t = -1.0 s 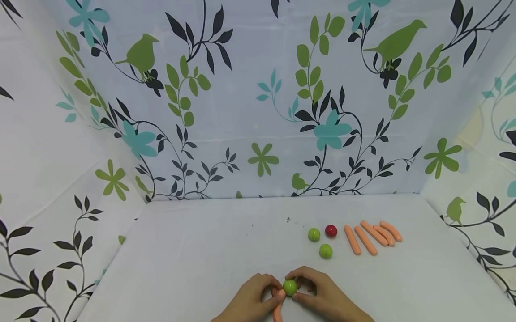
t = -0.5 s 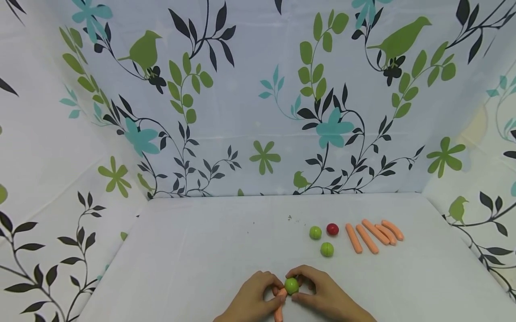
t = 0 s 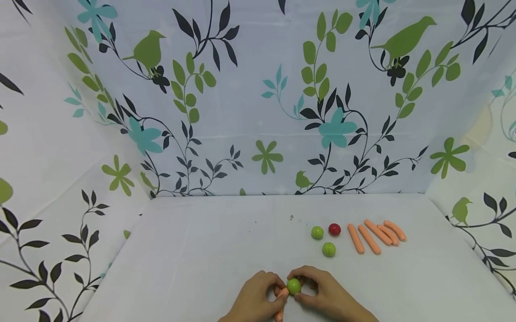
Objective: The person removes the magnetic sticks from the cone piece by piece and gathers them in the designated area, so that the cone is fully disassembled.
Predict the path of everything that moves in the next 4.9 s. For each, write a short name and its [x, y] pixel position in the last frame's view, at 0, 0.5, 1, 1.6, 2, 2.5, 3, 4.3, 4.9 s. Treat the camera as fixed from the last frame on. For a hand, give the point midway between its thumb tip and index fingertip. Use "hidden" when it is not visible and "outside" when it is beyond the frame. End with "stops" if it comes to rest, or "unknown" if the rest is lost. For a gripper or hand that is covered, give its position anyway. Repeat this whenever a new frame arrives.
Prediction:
peach sausage-shaped stick: [280, 308] [278, 309] [280, 298] [280, 294] [275, 302] [282, 284] [290, 267] [292, 253] [293, 255]
small green round fruit: [294, 286] [295, 289] [297, 289] [298, 288] [306, 287] [341, 277] [366, 266] [347, 270] [339, 268]
left hand: [283, 293] [283, 293] [282, 294] [281, 292] [281, 287] [280, 269] [285, 254] [287, 243] [289, 244]
right hand: [286, 285] [288, 287] [290, 287] [291, 287] [300, 286] [333, 275] [357, 264] [341, 268] [335, 267]

